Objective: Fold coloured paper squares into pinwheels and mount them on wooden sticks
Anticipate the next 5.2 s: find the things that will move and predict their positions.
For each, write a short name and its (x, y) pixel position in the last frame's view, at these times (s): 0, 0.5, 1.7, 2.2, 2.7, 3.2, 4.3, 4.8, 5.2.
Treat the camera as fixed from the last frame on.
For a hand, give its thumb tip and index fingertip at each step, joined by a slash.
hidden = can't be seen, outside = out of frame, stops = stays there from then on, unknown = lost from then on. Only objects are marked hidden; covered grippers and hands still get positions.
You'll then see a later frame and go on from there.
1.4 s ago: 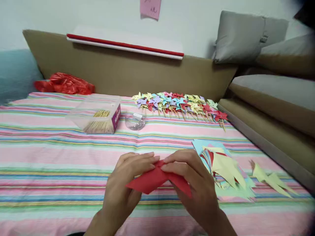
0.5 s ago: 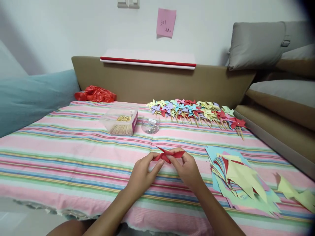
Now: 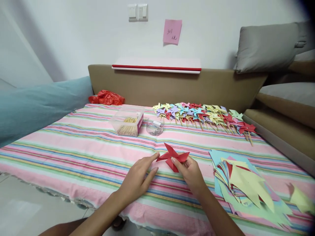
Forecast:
red paper pinwheel: (173, 157) (166, 162) (172, 145) (177, 142) (185, 143) (186, 143) (187, 146) (186, 146) (171, 159)
wooden stick: hidden hidden hidden hidden hidden hidden (156, 148) (161, 148) (165, 151)
left hand: (156, 168)/(160, 153) (155, 168)/(164, 158) (162, 147)/(167, 142) (132, 110)/(131, 109) unknown
right hand: (172, 157)/(172, 158) (165, 163)/(164, 163) (171, 142)/(169, 146) (178, 142)/(175, 146) (188, 141)/(182, 146) (187, 141)/(182, 144) (188, 147)/(187, 149) (187, 147)/(185, 148) (174, 159)/(174, 158)

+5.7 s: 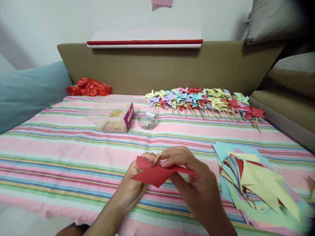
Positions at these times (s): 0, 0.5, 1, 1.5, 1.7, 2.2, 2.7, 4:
red paper pinwheel: (158, 173) (161, 170) (165, 166) (165, 158) (165, 157) (167, 153) (171, 149) (133, 151)
left hand: (159, 169)/(155, 166) (158, 170)/(157, 166) (155, 163)/(157, 165) (156, 163)/(159, 167) (157, 162)/(159, 168) (158, 159)/(158, 168) (161, 162)/(164, 166) (150, 158)/(155, 163)
right hand: (167, 168)/(162, 168) (169, 166)/(164, 166) (169, 165)/(165, 164) (167, 159)/(165, 158) (167, 159)/(167, 157) (167, 153)/(170, 149) (170, 149)/(173, 148) (149, 170)/(151, 165)

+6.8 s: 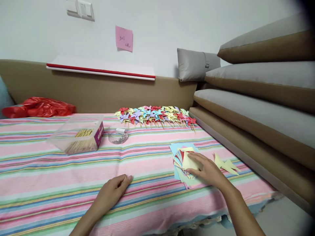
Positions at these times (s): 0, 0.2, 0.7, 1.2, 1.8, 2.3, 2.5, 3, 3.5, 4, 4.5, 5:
yellow slit paper square: (191, 162) (191, 160) (193, 153) (180, 144) (130, 171) (130, 166) (121, 161) (124, 160) (126, 161) (125, 161) (130, 164) (133, 167)
left hand: (133, 177)/(123, 188) (135, 175)/(126, 187) (135, 177)/(125, 189) (135, 171)/(134, 178) (129, 166)/(134, 165) (129, 163)/(132, 160) (121, 161)/(125, 157) (124, 163)/(127, 161) (127, 164)/(129, 165) (127, 164)/(126, 164) (131, 167)/(129, 162) (132, 168)/(132, 164)
right hand: (188, 168)/(188, 155) (188, 167)/(186, 159) (197, 157)/(192, 151) (187, 141)/(184, 139) (135, 158)/(131, 164) (141, 157)/(142, 148) (138, 164)/(131, 160) (132, 165)/(131, 166) (131, 164)/(132, 166) (130, 164)/(135, 159) (134, 162)/(131, 160) (132, 166)/(131, 164)

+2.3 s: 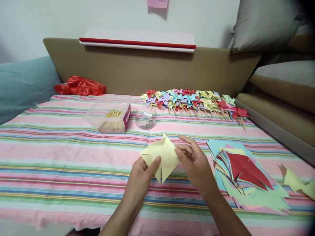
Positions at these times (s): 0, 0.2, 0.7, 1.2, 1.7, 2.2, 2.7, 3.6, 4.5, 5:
yellow slit paper square: (162, 157) (152, 150) (156, 149) (159, 151) (158, 151) (165, 157) (168, 161) (168, 151) (169, 152) (161, 154)
left hand: (162, 154)/(163, 150) (153, 151)/(155, 145) (157, 153)/(158, 150) (160, 156)/(160, 155) (161, 156)/(158, 155) (166, 161)/(161, 153) (167, 163)/(165, 156) (167, 162)/(167, 154) (167, 159)/(167, 155) (160, 155)/(161, 158)
right hand: (177, 149)/(177, 138) (173, 158)/(165, 151) (166, 157)/(164, 159) (165, 156)/(165, 158) (164, 156)/(169, 151) (172, 157)/(166, 152) (167, 160)/(164, 156) (172, 150)/(164, 148) (171, 152)/(168, 145) (163, 155)/(161, 150)

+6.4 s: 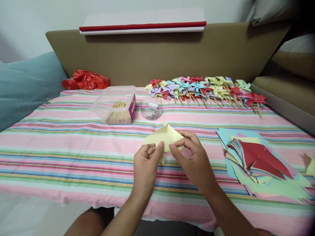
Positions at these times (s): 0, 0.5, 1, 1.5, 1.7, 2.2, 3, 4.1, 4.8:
yellow slit paper square: (164, 140) (165, 140) (165, 141) (162, 140) (166, 140) (174, 149) (177, 138) (155, 136) (164, 139)
left hand: (163, 141)/(164, 143) (166, 142)/(164, 144) (167, 143)/(164, 143) (163, 141)/(160, 144) (165, 142)/(161, 141) (173, 150)/(166, 145) (173, 146)/(171, 141) (153, 136)/(154, 140) (163, 140)/(162, 145)
right hand: (171, 145)/(172, 149) (170, 146)/(172, 151) (169, 146)/(171, 150) (167, 152)/(173, 143) (182, 134)/(177, 135) (175, 150)/(170, 146) (179, 138)/(175, 133) (173, 150)/(169, 141) (172, 147)/(172, 149)

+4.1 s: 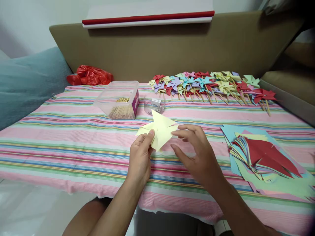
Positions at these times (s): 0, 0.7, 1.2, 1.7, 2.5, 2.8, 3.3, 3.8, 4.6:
yellow slit paper square: (157, 130) (166, 133) (170, 133) (171, 134) (172, 135) (166, 133) (167, 133) (177, 142) (188, 131)
left hand: (156, 130)/(156, 134) (165, 134)/(165, 140) (170, 137)/(169, 142) (172, 137)/(170, 141) (172, 138)/(170, 142) (166, 134)/(165, 139) (166, 134)/(162, 143) (175, 142)/(167, 151) (177, 141)/(175, 136)
right hand: (176, 144)/(172, 135) (175, 141)/(175, 143) (176, 140)/(176, 142) (175, 140)/(177, 143) (176, 139)/(177, 144) (171, 145)/(174, 143) (173, 145)/(176, 143) (180, 142)/(177, 141) (188, 131)/(184, 132)

